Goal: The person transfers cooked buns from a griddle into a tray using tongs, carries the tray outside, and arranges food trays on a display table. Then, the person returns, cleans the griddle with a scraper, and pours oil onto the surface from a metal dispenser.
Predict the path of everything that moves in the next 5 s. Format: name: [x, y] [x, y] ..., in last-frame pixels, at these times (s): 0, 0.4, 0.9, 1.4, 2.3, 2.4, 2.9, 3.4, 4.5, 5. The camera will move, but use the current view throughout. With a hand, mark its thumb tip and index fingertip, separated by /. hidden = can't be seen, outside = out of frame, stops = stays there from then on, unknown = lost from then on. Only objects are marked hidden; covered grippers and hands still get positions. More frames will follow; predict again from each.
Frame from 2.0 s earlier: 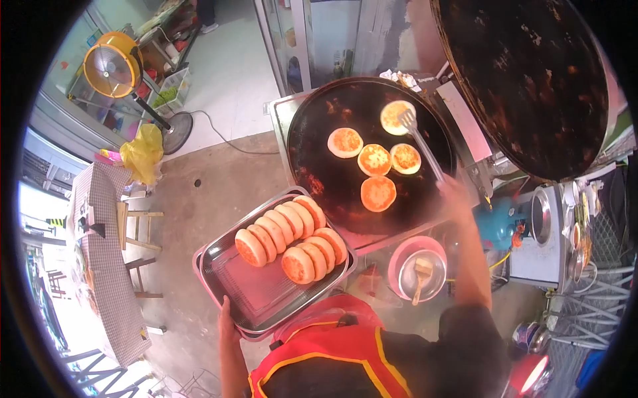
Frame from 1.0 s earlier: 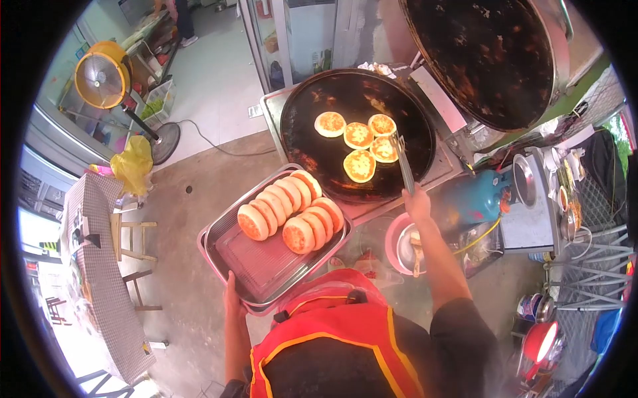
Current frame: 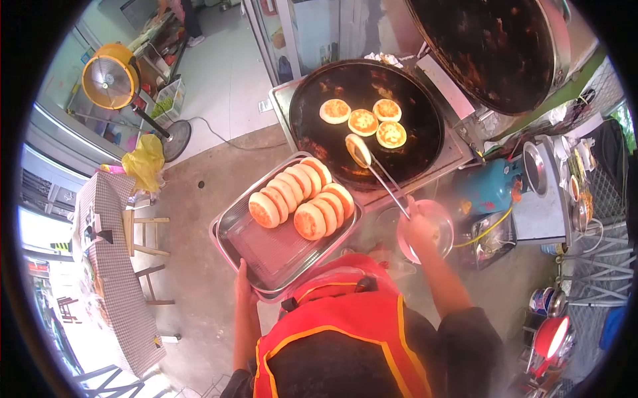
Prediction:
metal slotted tongs: [387, 183] [385, 185] [397, 183] [369, 179] [378, 155] [374, 148] [386, 171] [377, 171] [347, 185] [349, 128]
round golden bun: [358, 150] [350, 163] [349, 154] [341, 149] [301, 229] [301, 229] [301, 228] [301, 228] [306, 227] [305, 226]
round golden bun: [363, 122] [363, 122] [363, 122] [363, 122] [363, 122] [363, 119] [358, 149] [349, 137] [293, 235] [293, 237]
right hand: [403, 215]/[410, 197] [414, 219]/[413, 197] [423, 211]/[423, 208] [397, 218]/[395, 217] [386, 169]/[382, 178] [381, 163]/[377, 171] [424, 197]/[424, 176] [389, 191]/[386, 197] [385, 216]/[388, 215] [357, 146]/[358, 152]

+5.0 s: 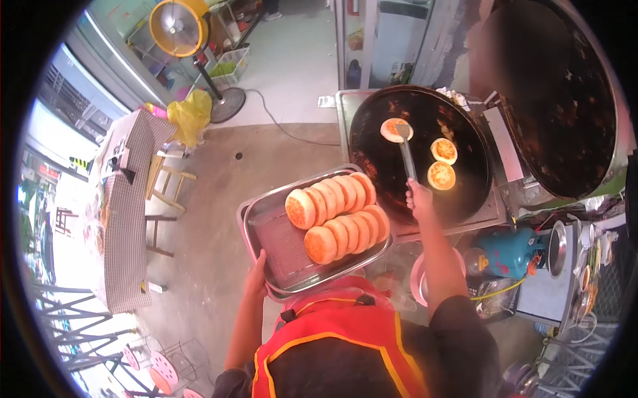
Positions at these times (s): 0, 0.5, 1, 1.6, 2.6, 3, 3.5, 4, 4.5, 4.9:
metal slotted tongs: [408, 159] [319, 233] [440, 231] [433, 202] [397, 219] [353, 263] [451, 185] [403, 191] [314, 243] [407, 205]
round golden bun: [442, 176] [442, 176] [442, 176] [414, 168] [364, 176] [310, 247] [307, 246] [310, 245] [310, 246] [304, 242]
round golden bun: [396, 130] [282, 209] [288, 210] stops
round golden bun: [444, 151] [444, 151] [444, 151] [444, 151] [444, 151] [444, 151] [445, 149] [379, 151] [281, 220] [281, 215]
right hand: [410, 179]/[409, 185] [349, 263]/[353, 250] [444, 250]/[437, 258] [443, 233]/[454, 219] [415, 256]/[414, 254] [383, 296]/[387, 286] [452, 198]/[447, 205] [419, 232]/[415, 232] [343, 273]/[352, 261] [392, 253]/[396, 249]

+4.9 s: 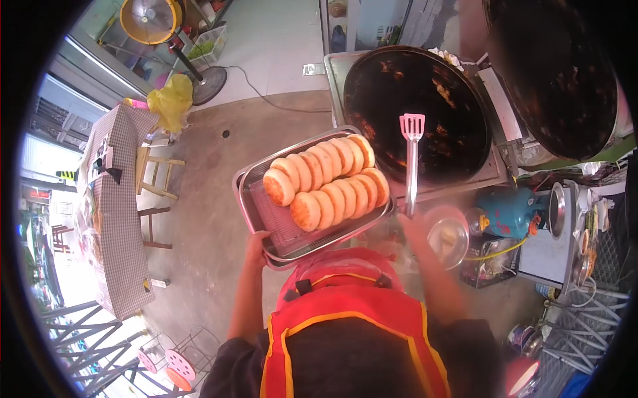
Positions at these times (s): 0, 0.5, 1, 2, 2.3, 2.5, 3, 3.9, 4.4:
metal slotted tongs: [412, 164] [408, 173] [389, 344] outside outside outside outside outside outside
metal mesh tray of round buns: [313, 196] [295, 181] [332, 288] outside outside outside outside outside outside
round golden bun: [305, 212] [281, 193] [299, 274] outside outside outside outside outside outside
round golden bun: [334, 204] [311, 195] [319, 296] outside outside outside outside outside outside
round golden bun: [322, 209] [298, 195] [310, 288] outside outside outside outside outside outside
round golden bun: [286, 176] [275, 157] [331, 257] outside outside outside outside outside outside
round golden bun: [278, 187] [264, 165] [315, 232] outside outside outside outside outside outside
left hand: [267, 234]/[270, 230] [240, 202]/[241, 194] [300, 253]/[311, 236] outside outside outside outside outside outside
right hand: [400, 215]/[404, 211] [370, 208]/[369, 208] [341, 342]/[345, 340] outside outside outside outside outside outside

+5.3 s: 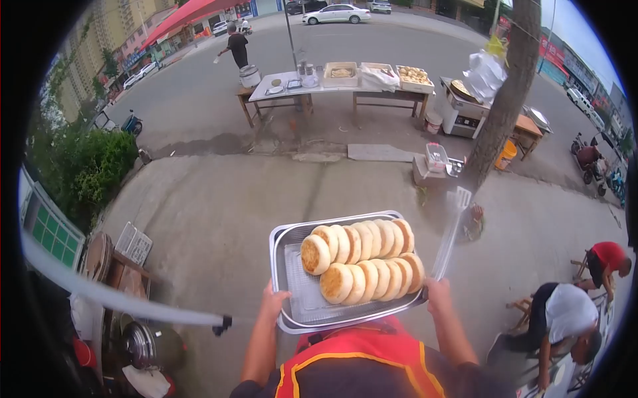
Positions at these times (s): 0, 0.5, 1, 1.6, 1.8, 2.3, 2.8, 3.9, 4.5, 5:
metal slotted tongs: [451, 236] [387, 114] [359, 80] [352, 66] [348, 64] [337, 61] [351, 62] [364, 62] stops
metal mesh tray of round buns: [347, 271] [328, 136] [323, 97] [330, 80] [329, 76] [323, 72] [321, 82] [321, 82] [320, 85] [321, 79]
round golden bun: [336, 284] [321, 141] [319, 100] [326, 82] [327, 78] [321, 73] [317, 83] [317, 82] [316, 86] [318, 80]
round golden bun: [368, 281] [339, 140] [330, 99] [334, 81] [333, 77] [326, 73] [323, 83] [322, 83] [323, 86] [324, 81]
round golden bun: [355, 284] [332, 141] [325, 100] [331, 82] [330, 78] [323, 73] [320, 83] [320, 83] [320, 87] [321, 81]
round golden bun: [326, 245] [317, 124] [313, 91] [321, 76] [321, 73] [315, 70] [311, 78] [310, 78] [309, 82] [311, 77]
round golden bun: [314, 255] [309, 128] [309, 93] [319, 78] [320, 74] [315, 70] [310, 79] [310, 78] [308, 83] [311, 77]
left hand: [289, 294]/[285, 277] [292, 146]/[292, 141] [301, 105]/[299, 103] [314, 89]/[310, 89] [317, 83]/[313, 83] [313, 78]/[309, 79] [312, 80]/[308, 82] [312, 79]/[308, 81] [310, 84]/[306, 86] [312, 78]/[309, 80]
right hand: [428, 278]/[426, 280] [378, 143]/[378, 144] [354, 96]/[354, 98] [350, 77]/[350, 78] [347, 74]/[347, 74] [338, 69]/[338, 70] [353, 70]/[355, 70] stops

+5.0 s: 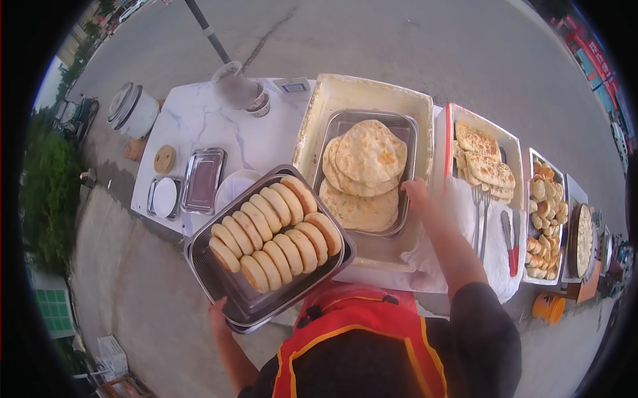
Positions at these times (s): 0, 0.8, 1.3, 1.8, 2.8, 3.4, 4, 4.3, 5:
metal mesh tray of round buns: [269, 247] [269, 249] [263, 252] [258, 274] [270, 247] [272, 248] [265, 253] [308, 235] [359, 212]
round golden bun: [254, 274] [254, 273] [255, 274] [257, 273] [254, 274] [255, 274] [253, 275] [291, 248] [343, 218]
round golden bun: [278, 262] [279, 261] [281, 259] [285, 266] [276, 262] [280, 261] [282, 264] [330, 248] [375, 228]
round golden bun: [267, 269] [268, 268] [270, 267] [273, 269] [266, 268] [268, 268] [269, 271] [313, 249] [361, 224]
round golden bun: [226, 242] [227, 242] [226, 242] [235, 248] [227, 243] [228, 242] [225, 239] [283, 198] [348, 177]
round golden bun: [223, 255] [224, 255] [224, 256] [225, 256] [225, 256] [225, 255] [220, 252] [268, 210] [333, 184]
metal tray of large flatbreads: [365, 173] [423, 187] [414, 173] [291, 162] [442, 123] stops
left hand: [224, 300]/[217, 285] [225, 301]/[218, 288] [226, 304]/[217, 288] [226, 301]/[217, 285] [228, 303]/[220, 287] [227, 300]/[218, 286] [217, 301]/[207, 283] [237, 258]/[230, 232] [291, 213]/[294, 195]
right hand: [402, 185]/[402, 181] [473, 216]/[474, 212] [474, 205]/[469, 204] [355, 181]/[353, 179] [455, 154]/[456, 151] [450, 161]/[450, 159] [340, 203]/[332, 209] [400, 216]/[394, 223] [441, 218]/[432, 218]

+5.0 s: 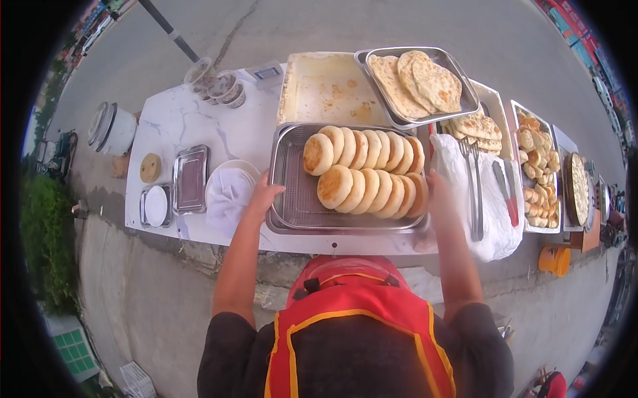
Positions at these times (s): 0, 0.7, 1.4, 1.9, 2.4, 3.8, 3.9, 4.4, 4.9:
round golden bun: [368, 191] [362, 190] [362, 190] [358, 192] [352, 193] [359, 195] [360, 197] [367, 192] [367, 192]
white cloth: [478, 197] [478, 197] [478, 197] [478, 197] [478, 197] [466, 207] [466, 206] [461, 189] [461, 189]
left hand: [281, 190]/[281, 173] [281, 184]/[270, 160] [283, 153]/[275, 135] [315, 127]/[313, 122] [282, 129]/[292, 136] [293, 127]/[300, 131] [288, 133]/[297, 134] [337, 104]/[322, 92] [401, 92]/[391, 89]
right hand: [432, 172]/[423, 174] [424, 172]/[416, 172] [423, 180]/[417, 180] [414, 235]/[415, 231] [438, 224]/[428, 227] [441, 244]/[435, 248] [437, 244]/[431, 250] [510, 173]/[504, 175] [474, 83]/[471, 89]

